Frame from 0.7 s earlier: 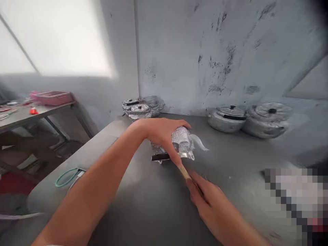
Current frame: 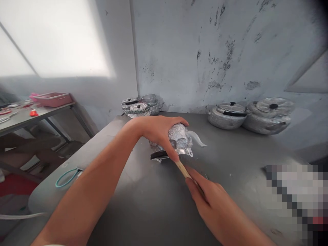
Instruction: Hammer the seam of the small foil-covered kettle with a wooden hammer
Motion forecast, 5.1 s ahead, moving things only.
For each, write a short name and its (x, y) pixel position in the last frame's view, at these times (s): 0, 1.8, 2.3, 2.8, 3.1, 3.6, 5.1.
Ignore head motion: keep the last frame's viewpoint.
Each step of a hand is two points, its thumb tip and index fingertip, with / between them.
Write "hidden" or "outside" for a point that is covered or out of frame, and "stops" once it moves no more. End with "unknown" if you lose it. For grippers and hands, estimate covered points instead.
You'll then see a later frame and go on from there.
small foil-covered kettle: (173, 141) hidden (168, 125) (172, 135) (175, 142) (174, 143) (157, 139)
wooden-handled hammer: (188, 178) hidden hidden (203, 218) (203, 217) (203, 218) hidden

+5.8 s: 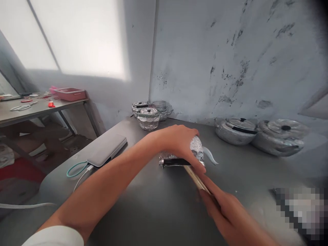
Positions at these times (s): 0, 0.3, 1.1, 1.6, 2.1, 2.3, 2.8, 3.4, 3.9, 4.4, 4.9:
wooden-handled hammer: (200, 184) (198, 187) (196, 187) (196, 186) (195, 187) (199, 196) (193, 183) (190, 180) (191, 180) (198, 177) (205, 180)
left hand: (203, 171)/(202, 138) (206, 168)/(200, 138) (207, 168)/(199, 138) (207, 168)/(199, 137) (207, 168)/(199, 137) (207, 167)/(198, 136) (206, 167)/(198, 135) (207, 162)/(197, 134) (205, 160)/(193, 132) (206, 156)/(192, 130) (207, 164)/(196, 135)
right hand: (201, 193)/(191, 170) (201, 194)/(190, 170) (198, 194)/(190, 170) (199, 195)/(190, 169) (196, 193)/(186, 182) (195, 186)/(191, 202) (195, 180)/(194, 201) (193, 188)/(190, 200) (199, 189)/(189, 180) (208, 191)/(204, 194) (208, 189)/(211, 199)

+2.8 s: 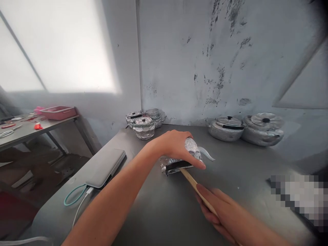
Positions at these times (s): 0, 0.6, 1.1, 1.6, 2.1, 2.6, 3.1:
wooden-handled hammer: (196, 187) (193, 184) (194, 184) (200, 180) (206, 181) (205, 180) hidden
left hand: (205, 169)/(192, 138) (205, 164)/(192, 137) (203, 162)/(188, 136) (204, 159)/(187, 134) (206, 166)/(191, 139) (208, 168)/(192, 139) (208, 168)/(192, 140)
right hand: (198, 183)/(200, 206) (198, 192)/(197, 205) (203, 192)/(193, 184) (212, 192)/(209, 196) (212, 190)/(216, 199) (211, 188)/(222, 205) unknown

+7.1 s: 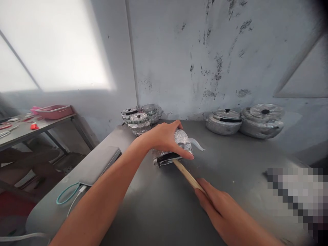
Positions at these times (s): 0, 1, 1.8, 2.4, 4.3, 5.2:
wooden-handled hammer: (191, 179) (190, 177) (190, 177) (190, 178) (200, 164) (192, 177)
right hand: (196, 189)/(195, 201) (198, 189)/(195, 198) (194, 183)/(193, 195) (194, 183)/(191, 193) (206, 182)/(213, 198) (193, 183)/(200, 200)

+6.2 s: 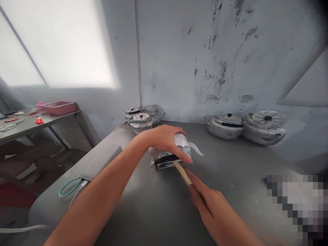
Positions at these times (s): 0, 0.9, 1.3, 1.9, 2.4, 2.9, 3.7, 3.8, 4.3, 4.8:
small foil-covered kettle: (171, 150) (171, 150) (171, 150) (172, 152) (173, 154) (177, 157) (174, 151) stops
wooden-handled hammer: (187, 180) (186, 179) (184, 181) (186, 182) (190, 185) (199, 193) (199, 186) (200, 185) (202, 180) (199, 180)
left hand: (191, 161)/(186, 135) (191, 161)/(186, 135) (192, 164)/(187, 134) (193, 166)/(187, 136) (195, 173)/(189, 140) (200, 172)/(191, 139) (188, 149)/(180, 136) (187, 148)/(181, 136) (190, 147)/(177, 135) (188, 144)/(177, 134)
right hand: (190, 184)/(179, 174) (190, 185)/(181, 173) (190, 187)/(178, 174) (189, 187)/(179, 181) (192, 188)/(184, 188) (193, 189)/(184, 188) unknown

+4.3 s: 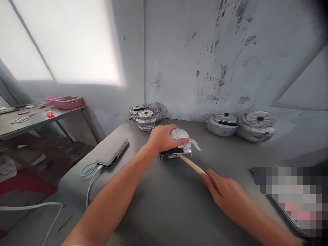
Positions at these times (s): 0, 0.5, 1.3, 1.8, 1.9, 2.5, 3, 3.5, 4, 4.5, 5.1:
wooden-handled hammer: (197, 169) (195, 169) (199, 167) (193, 169) (193, 169) (197, 169) (199, 166) (195, 168) (192, 169) (191, 166) (186, 165)
left hand: (189, 140)/(179, 131) (187, 138)/(178, 130) (186, 137)/(177, 130) (186, 136)/(177, 130) (186, 136)/(177, 130) (186, 151)/(182, 129) (184, 149)/(181, 128) (184, 149)/(181, 128) (183, 148)/(181, 128) (184, 149)/(181, 128) (186, 150)/(183, 129)
right hand: (204, 177)/(208, 187) (203, 177)/(208, 189) (204, 176)/(211, 188) (201, 179)/(207, 191) (201, 179)/(207, 190) (202, 177)/(208, 190) (203, 175)/(210, 188) (202, 177)/(208, 189) (202, 178)/(206, 190) (200, 172)/(199, 177) (193, 172)/(180, 157)

